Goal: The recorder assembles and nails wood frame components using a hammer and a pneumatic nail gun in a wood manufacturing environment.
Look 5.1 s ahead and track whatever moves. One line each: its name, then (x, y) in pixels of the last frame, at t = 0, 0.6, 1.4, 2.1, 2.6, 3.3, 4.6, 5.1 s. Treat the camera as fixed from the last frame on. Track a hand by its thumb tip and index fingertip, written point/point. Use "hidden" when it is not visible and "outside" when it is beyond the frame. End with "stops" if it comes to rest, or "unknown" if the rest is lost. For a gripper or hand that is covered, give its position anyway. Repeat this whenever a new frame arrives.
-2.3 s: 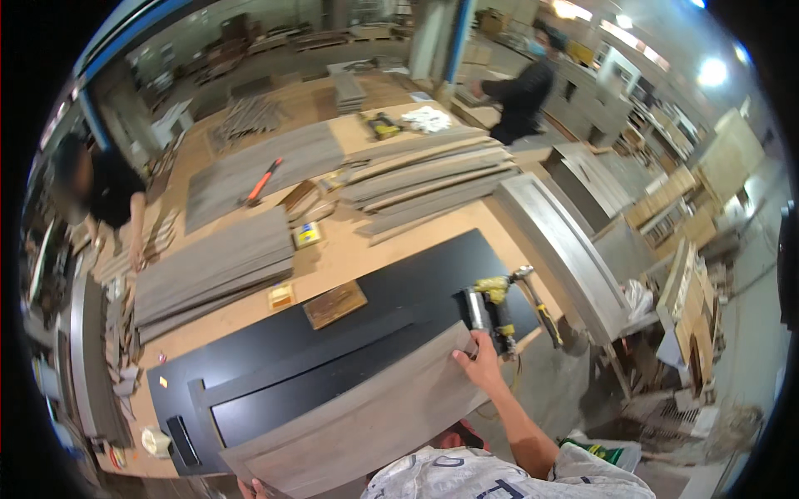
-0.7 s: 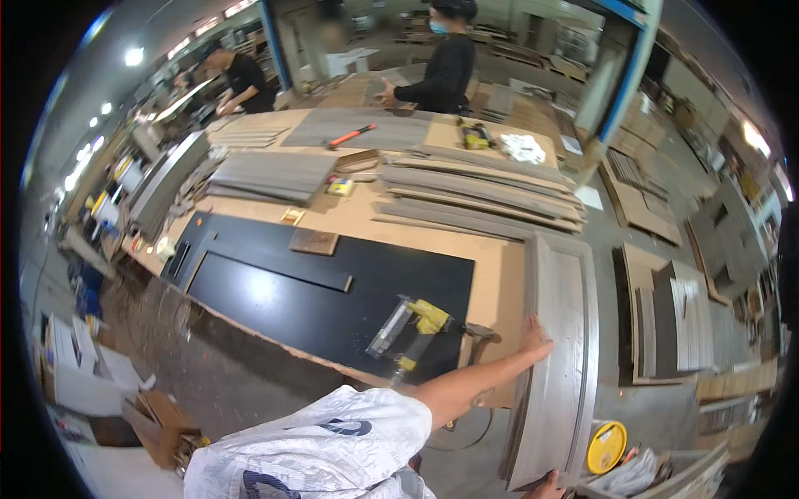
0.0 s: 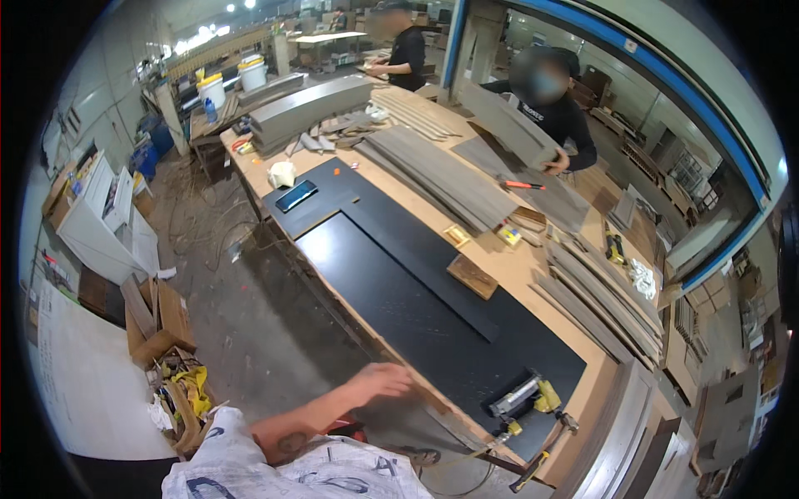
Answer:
gray framed wood panel: (621, 443) (607, 461) (604, 436) stops
long mitered wood strip: hidden hidden hidden (582, 321) (581, 307) (495, 325) (486, 321) (556, 462)
short mitered wood piece: hidden hidden hidden hidden hidden (305, 153) (358, 273) (381, 296)
left hand: (398, 377)/(406, 373) (323, 345)/(329, 349) (355, 332)/(358, 338) (341, 276)/(338, 290) (330, 223)/(330, 234) (316, 156)/(301, 161) (367, 281)/(355, 254) (372, 310)/(394, 289)
right hand: (566, 430)/(568, 432) outside (488, 355)/(504, 349) (546, 306)/(552, 290) (544, 302)/(552, 283) (622, 215)/(632, 216) (465, 401)/(467, 407) (598, 467)/(603, 450)

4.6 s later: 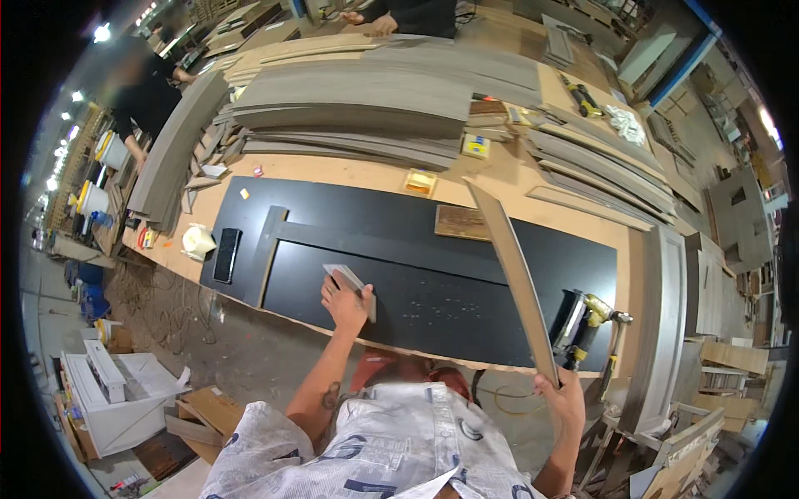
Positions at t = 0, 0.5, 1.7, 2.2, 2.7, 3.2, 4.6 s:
long mitered wood strip: (517, 277) (631, 386) (482, 399) (462, 396) stops
short mitered wood piece: (352, 287) (392, 300) (422, 314) stops
left hand: (366, 288)/(335, 269) (391, 318)/(400, 286) (445, 323)/(446, 301) (453, 327)/(451, 304) stops
right hand: (537, 379)/(539, 379) (672, 403)/(671, 376) (493, 417)/(501, 412) (476, 426)/(484, 421) stops

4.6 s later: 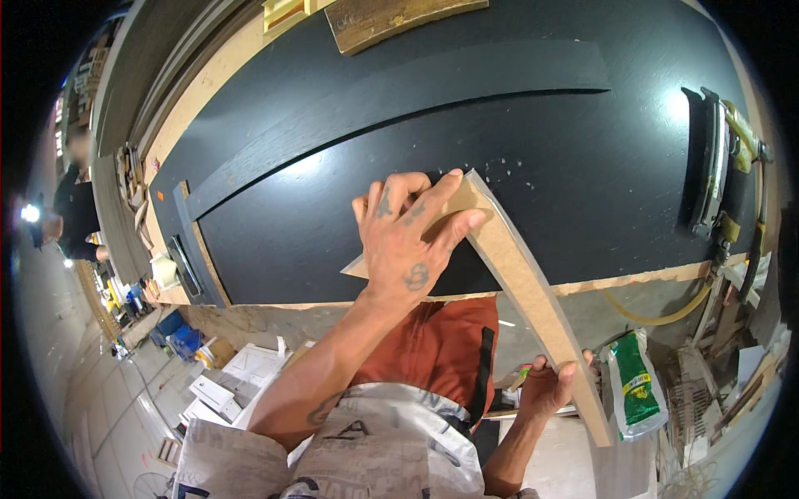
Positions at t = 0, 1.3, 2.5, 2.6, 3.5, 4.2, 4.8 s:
long mitered wood strip: (539, 306) (547, 324) (551, 327) (553, 329) (425, 155) (362, 176) (372, 153)
short mitered wood piece: (409, 227) (424, 240) (427, 238) (426, 240) (231, 251) (216, 253) (215, 264)
yellow pneumatic nail gun: (723, 156) (621, 199) (594, 184) (617, 175) (735, 141) stops
left hand: (476, 224)/(453, 178) (496, 240)/(483, 194) (499, 237)/(486, 191) (496, 236)/(484, 193) (267, 244)/(246, 236) (238, 249)/(231, 242) (236, 255)/(231, 247)
right hand: (573, 370)/(585, 351) (625, 216)/(668, 177) (595, 190)/(648, 185) (617, 178)/(665, 172) (437, 192)/(423, 169) (369, 90)/(361, 76) unknown

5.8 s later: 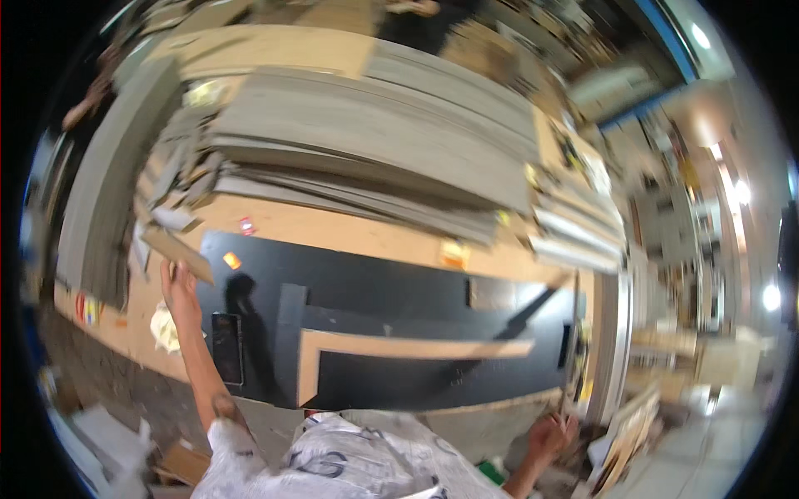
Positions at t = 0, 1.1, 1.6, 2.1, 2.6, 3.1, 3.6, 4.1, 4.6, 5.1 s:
long mitered wood strip: (574, 356) (475, 423) (459, 432) (459, 434) (460, 431) (461, 429) (461, 430) (513, 421) stops
short mitered wood piece: (177, 252) (489, 381) (494, 381) (496, 382) (495, 381) (495, 381) (495, 381) (492, 383) (487, 382) (486, 384)
yellow pneumatic nail gun: (572, 346) (572, 346) (572, 346) (572, 346) (572, 346) (572, 346) (572, 346) (572, 346) (569, 346) (543, 379)
left hand: (181, 259)/(178, 249) (493, 386)/(502, 369) (503, 390)/(505, 375) stops
right hand: (571, 420)/(569, 411) (470, 473)/(485, 457) (467, 477)/(482, 461) (470, 478)/(485, 460) (471, 477)/(485, 460) (471, 476)/(487, 459) (470, 477)/(485, 460) (494, 461)/(501, 446) (569, 353)/(579, 346) (538, 384)/(548, 386)

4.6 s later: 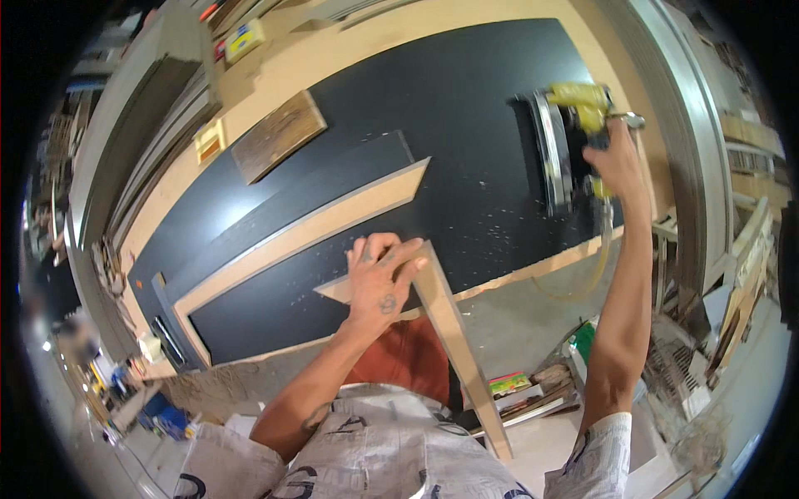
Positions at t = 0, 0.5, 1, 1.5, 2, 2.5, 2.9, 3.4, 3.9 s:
long mitered wood strip: (459, 349) (459, 347) (459, 349) (457, 346) (458, 349) (458, 349) (626, 293) (358, 328) (309, 323)
short mitered wood piece: (371, 274) (370, 279) (371, 278) (370, 278) (371, 277) (371, 271) outside (595, 180) (442, 226)
yellow pneumatic nail gun: (574, 131) (512, 229) (495, 243) (496, 242) (496, 236) (554, 108) stops
left hand: (419, 264)/(416, 243) (424, 266)/(420, 246) (421, 267)/(419, 246) (423, 265)/(419, 245) (424, 264)/(418, 244) (422, 258)/(417, 237) (415, 417)/(384, 390) (313, 355)/(285, 331) (277, 348)/(260, 326)
right hand: (590, 145)/(607, 125) (505, 241)/(548, 236) (491, 256)/(532, 246) (495, 253)/(533, 246) (496, 248)/(532, 237) (480, 317)/(493, 308) (613, 321)/(620, 312) (467, 304)/(457, 270) (419, 302)/(423, 305)

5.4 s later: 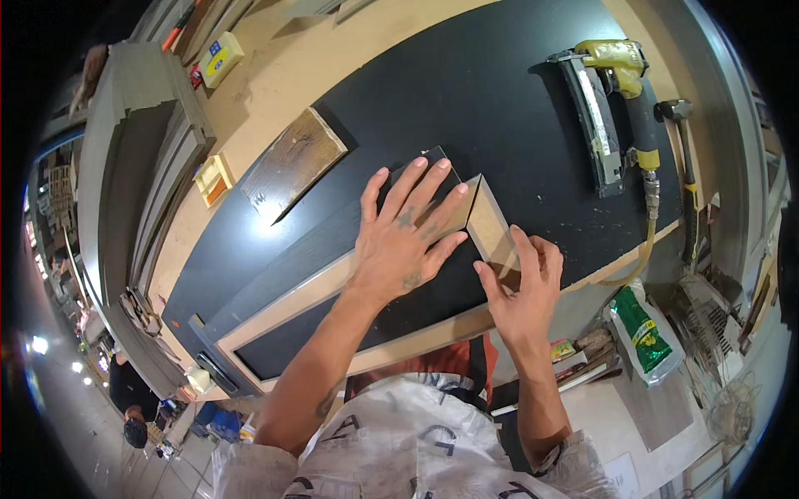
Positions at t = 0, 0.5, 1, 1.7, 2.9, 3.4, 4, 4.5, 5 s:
long mitered wood strip: (343, 271) (343, 279) (342, 280) (339, 274) (341, 280) (344, 278) (344, 237) (342, 227) (318, 238)
short mitered wood piece: (242, 367) (248, 346) (250, 346) (251, 352) (244, 350) (238, 360) (253, 346) (259, 346) (260, 345)
long mitered wood strip: (399, 348) (404, 340) (405, 340) (416, 337) (409, 340) (409, 344) (358, 347) (355, 361) (328, 370)
short mitered wood piece: (494, 237) (495, 234) (494, 235) (492, 237) (498, 246) (503, 246) (469, 287) (412, 374) (321, 395)
yellow pneumatic nail gun: (608, 94) (608, 94) (608, 94) (608, 94) (558, 177) (564, 178) (586, 402) (422, 429) (335, 416)
left hand: (459, 238)/(464, 190) (458, 241)/(466, 198) (455, 241)/(465, 200) (463, 240)/(470, 208) (458, 240)/(472, 207) (462, 241)/(476, 206) (266, 375)/(249, 357) (282, 370)/(262, 347) (287, 379)/(276, 357)
right hand: (483, 267)/(513, 229) (480, 267)/(511, 228) (480, 267)/(511, 230) (500, 256)/(522, 223) (554, 187)/(594, 173) (567, 185)/(597, 176) (603, 397)/(598, 389) (421, 431)/(425, 429) (326, 415)/(338, 403)

